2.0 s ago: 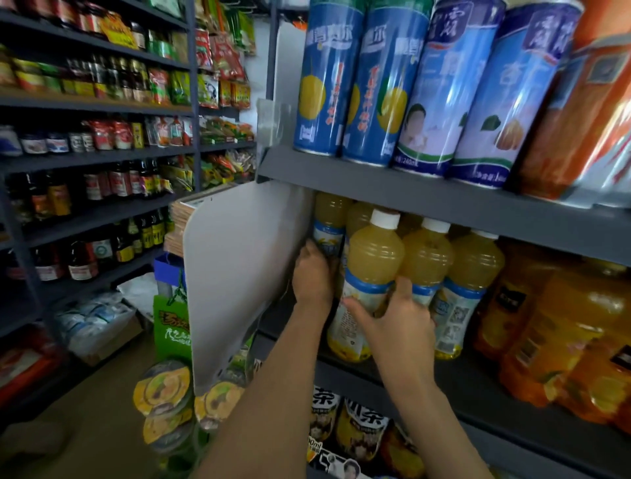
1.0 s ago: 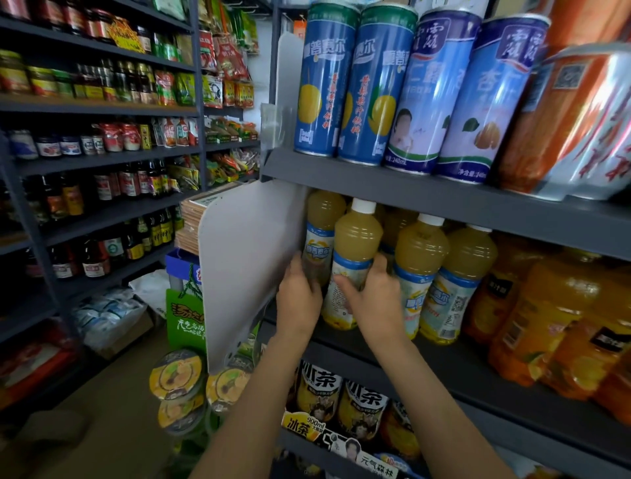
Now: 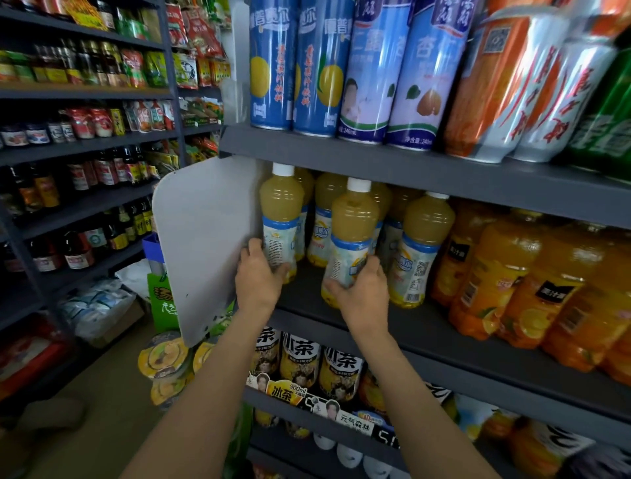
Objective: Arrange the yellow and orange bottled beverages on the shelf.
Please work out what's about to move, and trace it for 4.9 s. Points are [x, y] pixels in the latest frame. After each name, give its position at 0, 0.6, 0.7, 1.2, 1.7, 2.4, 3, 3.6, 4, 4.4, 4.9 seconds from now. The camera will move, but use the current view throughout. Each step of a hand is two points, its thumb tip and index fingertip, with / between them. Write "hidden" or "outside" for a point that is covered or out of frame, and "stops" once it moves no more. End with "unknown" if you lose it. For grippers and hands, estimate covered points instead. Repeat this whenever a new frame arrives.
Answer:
yellow drink bottle with white cap: [350, 243] [331, 234] [331, 234] [329, 232] [327, 231] stops
yellow drink bottle with white cap: [419, 251] [419, 251] [419, 251] [419, 251] [419, 251] [419, 251] [419, 251] [422, 248] [399, 247] [362, 242] [364, 243]
yellow drink bottle with white cap: [380, 212] [380, 212] [380, 212] [380, 212] [380, 212] [364, 228] [368, 225] [368, 230] [368, 230] hidden hidden
left hand: [286, 263]/[263, 244] [297, 262]/[264, 245] [297, 260]/[271, 238] [292, 262]/[268, 242] [289, 267]/[265, 236] [328, 272]/[302, 238] [325, 270]/[302, 239] [323, 271]/[303, 240] [323, 270]/[308, 240] [322, 271]/[301, 244] [358, 269]/[338, 245]
right hand: [327, 278]/[361, 259] [317, 271]/[336, 248] [317, 272]/[333, 246] [312, 262]/[338, 238] [311, 264]/[340, 248] [351, 261]/[382, 236] [345, 251]/[387, 240] [403, 273]/[433, 255] [381, 282]/[407, 271] [344, 274]/[378, 257] [391, 253]/[415, 236]

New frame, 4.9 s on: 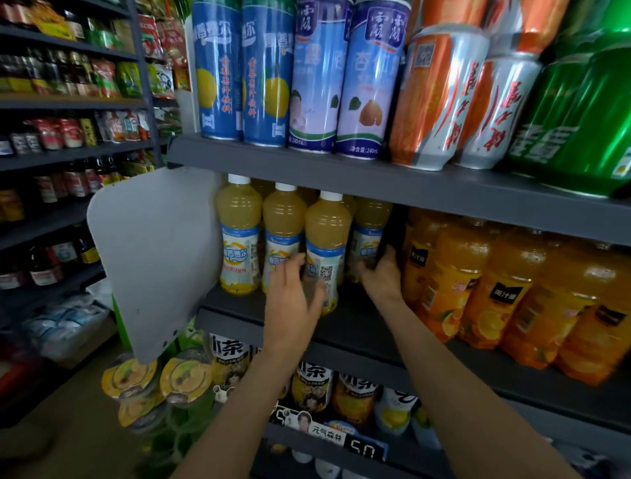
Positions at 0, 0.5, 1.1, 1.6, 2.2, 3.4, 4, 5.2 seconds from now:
yellow drink bottle with white cap: [367, 240] [392, 262] [317, 271] [278, 259] [279, 259] [375, 267] [372, 262] [371, 261]
yellow drink bottle with white cap: hidden hidden [359, 228] [360, 221] [373, 240] hidden hidden hidden
left hand: [319, 278]/[300, 253] [327, 279]/[302, 256] [336, 295]/[312, 266] [298, 278]/[276, 249] [298, 279]/[280, 252] [320, 290]/[311, 269] [334, 293]/[301, 275] [403, 309]/[394, 283]
right hand: [357, 260]/[381, 243] [365, 297]/[396, 289] [301, 321]/[319, 294] [351, 241]/[369, 232] [360, 267]/[384, 262] [364, 286]/[378, 273] [354, 294]/[378, 282] [450, 305]/[474, 290]

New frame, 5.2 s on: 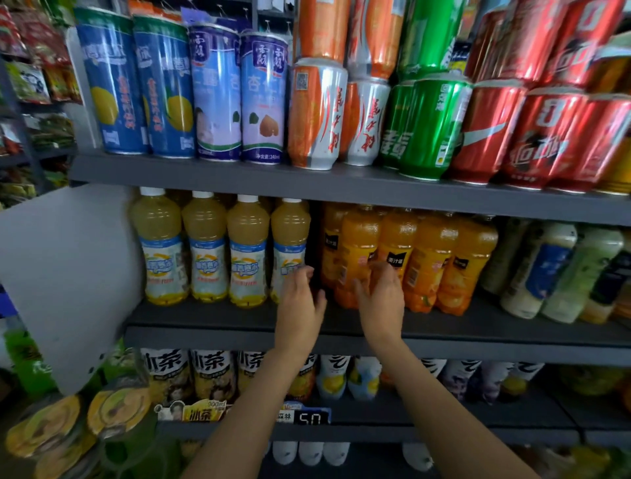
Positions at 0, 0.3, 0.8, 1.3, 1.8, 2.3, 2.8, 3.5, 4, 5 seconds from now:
orange juice bottle with black label: [356, 257] [356, 257] [328, 260] stops
orange juice bottle with black label: [393, 257] [393, 257] [394, 257] [405, 257] [400, 257] [397, 257] [400, 257] [406, 256] [410, 256] [421, 256]
orange juice bottle with black label: [465, 266] [465, 266] [465, 266] [464, 263] [489, 262] [474, 253] stops
orange juice bottle with black label: hidden hidden hidden hidden [449, 253] [449, 253] [449, 253] [449, 253] [449, 253] [484, 265]
left hand: [321, 286]/[311, 266] [365, 283]/[341, 264] [343, 289]/[317, 271] [397, 284]/[384, 259] [418, 278]/[375, 253] [399, 276]/[374, 250] stops
right hand: [357, 276]/[373, 261] [375, 284]/[366, 268] [380, 284]/[402, 276] [447, 275]/[476, 263] [471, 286]/[497, 277] [462, 276]/[477, 260] [453, 275]/[487, 263] [455, 276]/[486, 265] [457, 277]/[483, 264] [474, 290]/[491, 281]

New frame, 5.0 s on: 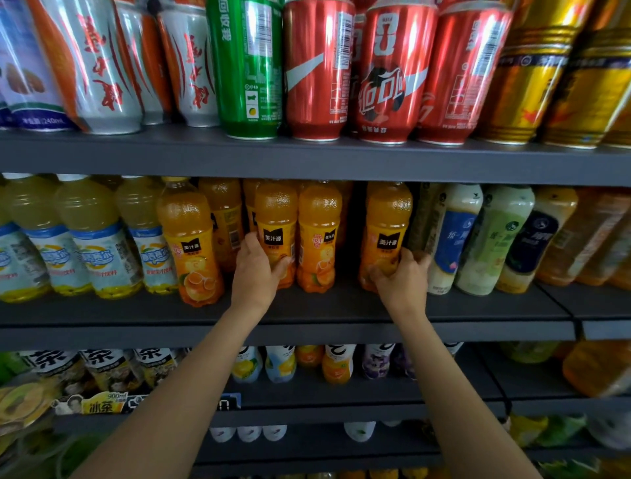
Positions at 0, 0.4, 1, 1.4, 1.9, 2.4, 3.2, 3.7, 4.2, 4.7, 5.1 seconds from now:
orange juice bottle with black label: [276, 234] [277, 235] [262, 235] [234, 229] stops
orange juice bottle with black label: [318, 237] [318, 237] [315, 237] [302, 246] [272, 248] [270, 248] [270, 250] [338, 241] [338, 236] [325, 238] [330, 236]
left hand: [289, 256]/[259, 230] [289, 257]/[259, 231] [275, 255]/[247, 231] [277, 253]/[239, 230] [290, 260]/[254, 226] [289, 259]/[255, 224] [293, 256]/[258, 225] [351, 248]/[329, 216] [320, 266]/[307, 243] [328, 263]/[307, 238] [325, 265]/[321, 239]
right hand: [372, 266]/[396, 254] [380, 263]/[402, 253] [297, 262]/[326, 246] [284, 276]/[315, 255] [333, 233]/[343, 225] [334, 234]/[345, 228] [327, 270]/[334, 247] [333, 273]/[356, 256] [329, 263]/[359, 255] [328, 276]/[342, 245] [321, 272]/[349, 247]

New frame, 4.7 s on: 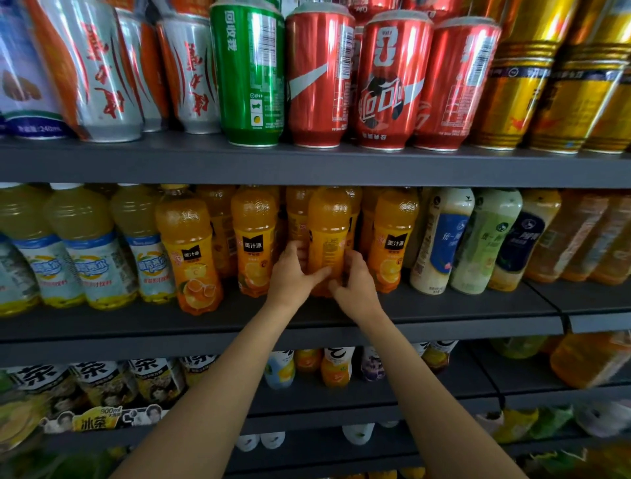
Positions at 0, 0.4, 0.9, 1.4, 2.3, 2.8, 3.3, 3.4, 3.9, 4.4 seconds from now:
orange juice bottle with black label: [255, 241] [255, 241] [242, 241] [241, 241] [238, 239] [245, 241] [247, 244] [247, 244] [243, 243] [209, 256]
orange juice bottle with black label: [328, 242] [334, 240] [338, 236] [336, 230] [324, 226] stops
orange juice bottle with black label: [300, 225] [300, 225] [300, 225] [300, 225] [294, 227] [309, 240] [352, 242] stops
left hand: [328, 267]/[306, 242] [325, 269]/[319, 243] [264, 274]/[239, 249] [266, 270]/[240, 256] [265, 270]/[241, 252] [266, 272]/[242, 255] [266, 273]/[243, 258] [266, 273]/[244, 258] [265, 271]/[242, 256] [259, 276]/[217, 251]
right hand: [328, 279]/[340, 248] [321, 276]/[348, 250] [325, 267]/[357, 251] [322, 258]/[353, 245] [287, 241]/[314, 224] [296, 259]/[329, 244] [333, 259]/[374, 243] [334, 259]/[375, 242] [306, 268]/[327, 251] [257, 254]/[248, 254]

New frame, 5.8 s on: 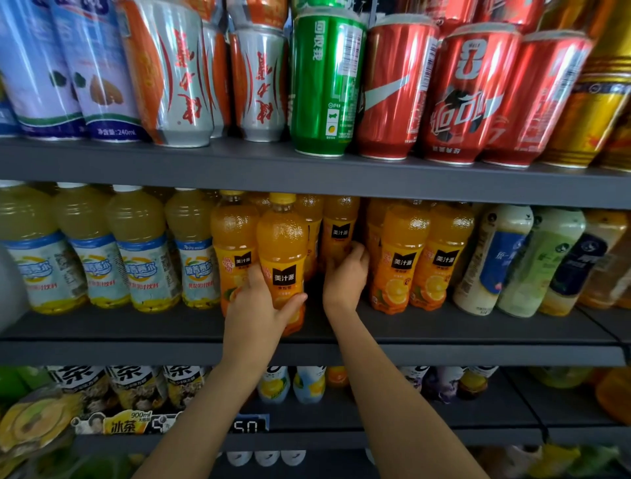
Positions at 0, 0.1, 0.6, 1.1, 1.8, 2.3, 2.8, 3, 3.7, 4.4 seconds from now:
orange juice bottle with black label: [283, 265] [283, 265] [283, 264] [288, 264] [302, 259] [338, 254] [354, 253] [352, 253] [358, 256] [358, 256]
orange juice bottle with black label: [311, 234] [311, 234] [308, 229] [343, 247] [344, 243] hidden hidden hidden hidden hidden
orange juice bottle with black label: [269, 235] [269, 235] [269, 235] [269, 235] [269, 235] [269, 235] [269, 235] [269, 235] [265, 237] [301, 237]
left hand: [307, 288]/[264, 261] [306, 290]/[263, 262] [306, 289]/[261, 255] [308, 287]/[269, 260] [319, 280]/[281, 257] [355, 292]/[322, 264] [365, 295]/[336, 266] [365, 295]/[333, 264] [250, 282]/[214, 268] [249, 283]/[213, 263]
right hand: [335, 259]/[354, 242] [318, 253]/[334, 235] [316, 250]/[312, 250] [329, 266]/[356, 265] [342, 272]/[348, 261] [384, 292]/[417, 267] [386, 290]/[415, 271] [386, 290]/[418, 266] [258, 255]/[269, 241] [291, 251]/[305, 234]

